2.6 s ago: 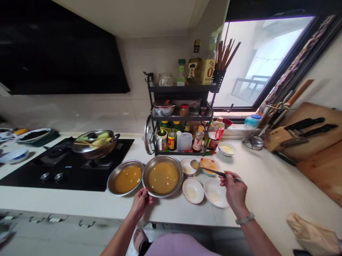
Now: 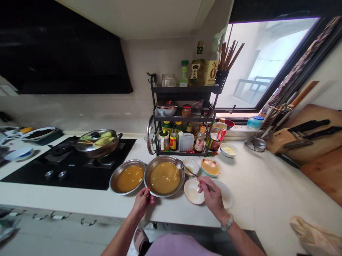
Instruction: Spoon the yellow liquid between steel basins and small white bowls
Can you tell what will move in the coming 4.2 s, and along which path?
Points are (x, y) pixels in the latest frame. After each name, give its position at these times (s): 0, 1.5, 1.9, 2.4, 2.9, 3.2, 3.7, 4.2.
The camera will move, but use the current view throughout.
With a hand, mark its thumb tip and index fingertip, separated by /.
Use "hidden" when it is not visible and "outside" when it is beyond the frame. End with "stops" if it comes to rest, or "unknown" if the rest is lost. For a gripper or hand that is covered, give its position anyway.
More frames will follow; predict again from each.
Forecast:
long-handled steel spoon: (190, 172) (224, 175) (209, 172) (185, 177) (223, 174) (222, 177) (225, 177) (207, 173)
right hand: (202, 183)/(198, 180) (241, 179)/(241, 180) (225, 174)/(224, 174) (196, 190)/(191, 187) (233, 179)/(231, 178) (234, 180)/(233, 180) (242, 180)/(242, 182) (222, 175)/(221, 175)

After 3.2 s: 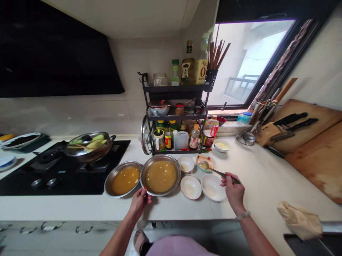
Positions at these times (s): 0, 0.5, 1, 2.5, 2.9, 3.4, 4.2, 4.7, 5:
long-handled steel spoon: (216, 171) (219, 171) (201, 169) (217, 169) (218, 169) (197, 168) (205, 164) (216, 170) (218, 172)
right hand: (227, 174)/(226, 174) (234, 172)/(234, 174) (216, 169)/(215, 169) (232, 171)/(231, 172) (233, 169)/(233, 172) (211, 167)/(210, 168) (217, 169)/(215, 168) (225, 172)/(224, 172) (233, 172)/(233, 174)

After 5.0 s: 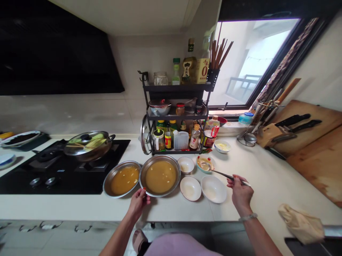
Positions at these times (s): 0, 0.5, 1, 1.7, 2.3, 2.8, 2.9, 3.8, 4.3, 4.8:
long-handled steel spoon: (219, 173) (218, 173) (191, 174) (212, 167) (218, 172) (219, 171) (217, 170) (185, 173) (214, 168) (216, 170)
right hand: (234, 174)/(234, 176) (233, 174)/(233, 176) (203, 173)/(202, 173) (225, 172)/(224, 170) (234, 174)/(233, 176) (234, 172)/(234, 174) (232, 171)/(232, 173) (196, 182)/(192, 179) (226, 171)/(225, 171) (226, 173)/(225, 172)

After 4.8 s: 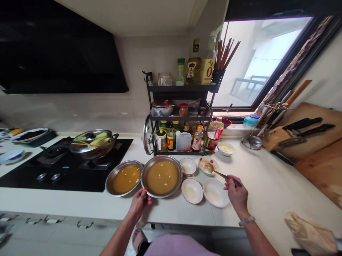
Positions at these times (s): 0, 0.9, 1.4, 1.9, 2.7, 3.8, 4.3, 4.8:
long-handled steel spoon: (219, 174) (223, 173) (208, 172) (186, 175) (219, 174) (210, 171) (191, 175) (196, 168)
right hand: (229, 177)/(228, 176) (238, 175)/(238, 177) (224, 172)/(223, 173) (197, 183)/(193, 180) (228, 177)/(228, 176) (227, 172)/(226, 173) (203, 175)/(202, 175) (210, 175)/(208, 173)

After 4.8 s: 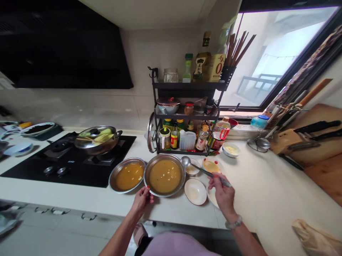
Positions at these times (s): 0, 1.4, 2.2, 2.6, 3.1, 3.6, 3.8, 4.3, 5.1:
long-handled steel spoon: (200, 169) (227, 174) (196, 176) (186, 178) (224, 172) (225, 174) (225, 176) (230, 175) (194, 172)
right hand: (216, 177)/(213, 174) (243, 176)/(242, 178) (210, 176)/(209, 176) (197, 191)/(191, 187) (234, 178)/(232, 176) (233, 180)/(232, 178) (240, 179)/(238, 179) (247, 177)/(245, 178) (208, 179)/(205, 177)

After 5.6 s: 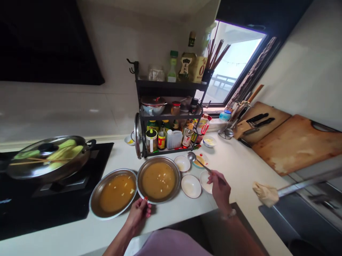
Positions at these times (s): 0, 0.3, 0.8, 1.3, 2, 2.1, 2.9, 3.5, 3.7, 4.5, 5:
long-handled steel spoon: (203, 166) (207, 165) (210, 165) (214, 165) (207, 163) (201, 165) (208, 162) (210, 166) (211, 166) (203, 164) (186, 173)
right hand: (213, 175)/(210, 172) (216, 169)/(214, 167) (220, 165)/(218, 165) (226, 165)/(224, 166) (224, 164)/(223, 164) (218, 165)/(217, 165) (218, 167)/(216, 165) (222, 165)/(221, 167) (224, 166)/(224, 167) (218, 165)/(217, 165) (199, 182)/(194, 179)

